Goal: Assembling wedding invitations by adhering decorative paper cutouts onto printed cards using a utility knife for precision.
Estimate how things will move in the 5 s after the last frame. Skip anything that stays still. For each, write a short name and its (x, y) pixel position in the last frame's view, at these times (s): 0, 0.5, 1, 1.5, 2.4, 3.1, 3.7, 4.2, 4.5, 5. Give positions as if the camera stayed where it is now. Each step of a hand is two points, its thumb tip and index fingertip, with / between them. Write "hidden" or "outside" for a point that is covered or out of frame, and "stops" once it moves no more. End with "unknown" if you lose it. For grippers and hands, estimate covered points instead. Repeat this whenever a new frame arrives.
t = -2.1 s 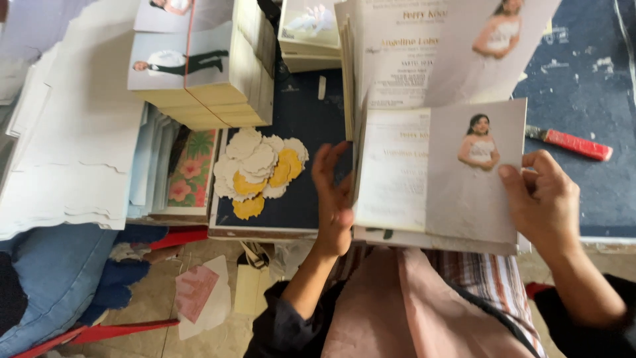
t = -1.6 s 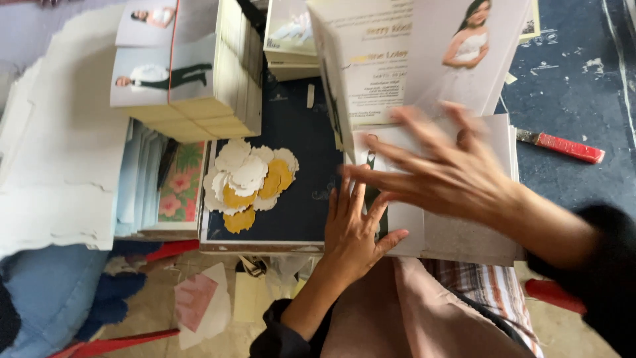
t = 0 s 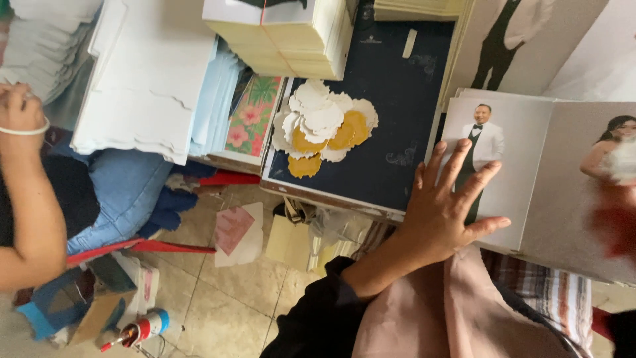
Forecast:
red utility knife: (611, 214) (561, 192) (573, 197) (601, 156) outside outside (619, 174) outside outside outside
wedding invitation card: (532, 179) (539, 184) (539, 184) (539, 184) (539, 184) (539, 193) (538, 188) (534, 182) (530, 182) hidden
wedding invitation card: (566, 45) (566, 45) (566, 45) (566, 45) (566, 45) (566, 45) (566, 45) (571, 37) (554, 91) (527, 170)
gold and white paper cutout: hidden (324, 112) (462, 107) (535, 144) (546, 154) (565, 167) (553, 176) (551, 177) (542, 172) hidden
left hand: (506, 223)/(495, 166) (330, 105)/(309, 93) (450, 120)/(457, 122) (510, 147)/(520, 164) (516, 155)/(515, 180) (548, 163)/(524, 170) (540, 169)/(517, 183) (525, 173)/(525, 171) (518, 165)/(508, 166) (328, 117)/(296, 105)
right hand: (623, 171)/(618, 156) (569, 166)/(561, 157) (565, 178)/(573, 156) (586, 168)/(590, 139) (606, 135)/outside (579, 164)/(591, 154) (569, 174)/(581, 165) outside unknown

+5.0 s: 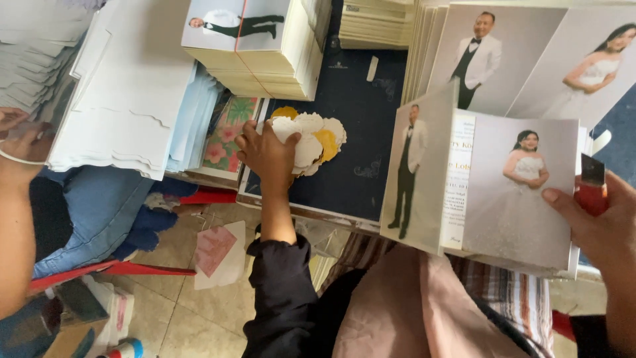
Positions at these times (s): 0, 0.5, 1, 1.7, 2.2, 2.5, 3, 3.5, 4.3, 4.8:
red utility knife: (592, 189) (565, 200) hidden hidden (520, 173) (555, 171) (556, 168) (534, 174) (570, 179) (591, 181)
wedding invitation card: (477, 179) (476, 194) (491, 195) (491, 195) (491, 195) (491, 195) (497, 191) (491, 194) hidden hidden
wedding invitation card: (537, 62) (537, 62) (537, 62) (537, 62) (537, 62) (537, 62) (537, 62) (537, 62) (495, 151) (478, 186)
gold and white paper cutout: (288, 134) (492, 157) (502, 149) (502, 154) (497, 159) (513, 157) (499, 179) (488, 183) hidden hidden
left hand: (301, 134)/(271, 124) (470, 159)/(462, 161) (494, 164)/(480, 177) (492, 169)/(471, 184) (489, 169)/(501, 129) (493, 153)/(493, 129) (487, 170)/(468, 178) (480, 176)/(456, 186) (443, 155)/(438, 134) (299, 151)/(283, 149)
right hand: (548, 193)/(561, 184) (545, 197)/(573, 196) (507, 177)/(509, 136) outside (485, 194)/(517, 144) (531, 168)/(531, 154) (509, 173)/(520, 161) (511, 166)/(520, 159) unknown

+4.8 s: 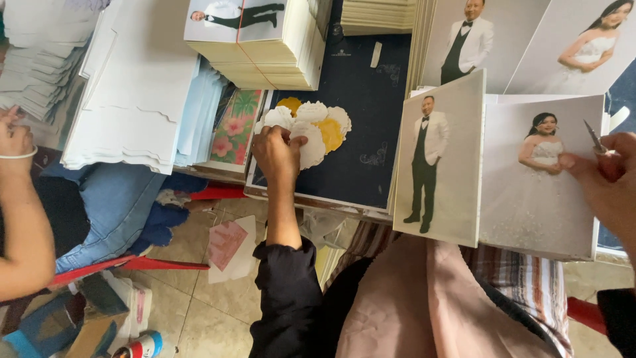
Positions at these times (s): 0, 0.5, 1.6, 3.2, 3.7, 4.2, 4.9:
red utility knife: (606, 157) (557, 152) (533, 142) outside outside (619, 129) (558, 157)
wedding invitation card: (487, 167) (507, 182) (497, 173) (496, 168) (489, 168) hidden hidden
wedding invitation card: (527, 48) (527, 48) (527, 48) (527, 48) (513, 120) (504, 165) (490, 160)
gold and white paper cutout: (304, 145) (498, 153) (520, 136) (502, 159) (491, 161) hidden hidden
left hand: (304, 139)/(287, 138) (482, 153)/(473, 137) (495, 145)/(495, 170) (472, 162)/(475, 149) (470, 163)/(466, 152) (352, 132)/(349, 118) (298, 131)/(284, 124)
right hand: (562, 159)/(595, 147) (553, 163)/(558, 134) (497, 169)/(556, 120) (588, 67)/outside unknown

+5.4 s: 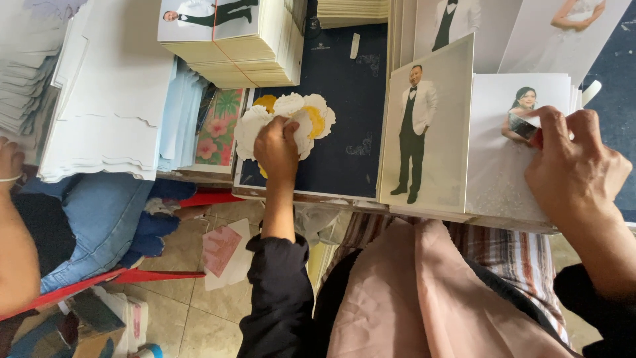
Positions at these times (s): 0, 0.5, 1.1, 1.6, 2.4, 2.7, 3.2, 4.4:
red utility knife: (532, 134) (533, 133) (499, 138) (470, 142) (508, 135) (504, 137) (503, 134) (531, 126)
wedding invitation card: (469, 139) (484, 147) (476, 157) (476, 157) (468, 140) (466, 140) (463, 148) (472, 137)
gold and white paper cutout: (296, 129) (458, 101) (471, 116) (476, 111) (469, 137) (467, 137) (463, 141) (474, 152)
left hand: (292, 121)/(290, 124) (455, 118)/(449, 105) (471, 130)/(463, 142) (464, 126)/(475, 134) (457, 131)/(441, 145) (455, 132)/(438, 146) (452, 136)/(435, 149) (485, 195)/(454, 102)
right hand: (551, 146)/(542, 126) (546, 138)/(547, 119) (508, 128)/(493, 87) (473, 145)/(483, 119) (484, 135)/(491, 114) (481, 133)/(485, 116) (498, 135)/(494, 119) (488, 141)/(504, 133)

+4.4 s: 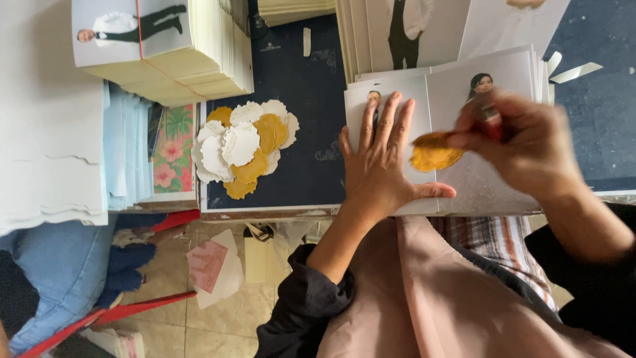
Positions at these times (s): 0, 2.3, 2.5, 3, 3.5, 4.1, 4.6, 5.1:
red utility knife: (491, 119) (548, 108) (540, 118) (521, 114) (474, 125) (424, 136) (499, 110) (480, 111)
wedding invitation card: (462, 30) (445, 138) (440, 138) (452, 162) (459, 160) (459, 160) (449, 144) (448, 143)
gold and white paper cutout: (240, 143) (237, 144) (234, 149) (422, 117) (433, 121) (419, 118) (444, 127) (439, 133)
left hand: (455, 194)/(409, 100) (254, 141)/(210, 133) (247, 158)/(210, 155) (433, 129)/(429, 120) (434, 136)/(433, 135) (425, 145)/(430, 124) (434, 129)/(420, 134) (432, 129)/(414, 144)
right hand: (449, 139)/(465, 130) (509, 123)/(540, 102) (501, 123)/(531, 116) (506, 123)/(514, 83) (470, 125)/(454, 87) (413, 164)/(435, 127) (455, 122)/(465, 104) (452, 129)/(459, 110)

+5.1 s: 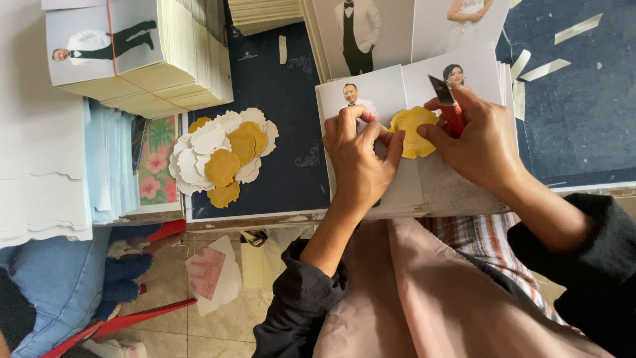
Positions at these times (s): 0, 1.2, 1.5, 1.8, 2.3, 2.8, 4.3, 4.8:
red utility knife: (450, 109) (472, 113) (477, 114) (457, 121) (428, 124) hidden (452, 103) outside
wedding invitation card: (412, 32) (426, 104) (429, 118) (418, 115) (432, 122) (429, 127) (403, 142) (404, 139)
gold and white paper cutout: (222, 167) (222, 163) (213, 156) (195, 155) (404, 104) (395, 114) (406, 130) (406, 131)
left hand: (402, 129)/(387, 145) (243, 166)/(210, 154) (197, 172)/(202, 176) (204, 162)/(188, 152) (408, 121)/(409, 110) (396, 134)/(395, 112) (388, 126)/(374, 136) (403, 144)/(384, 128)

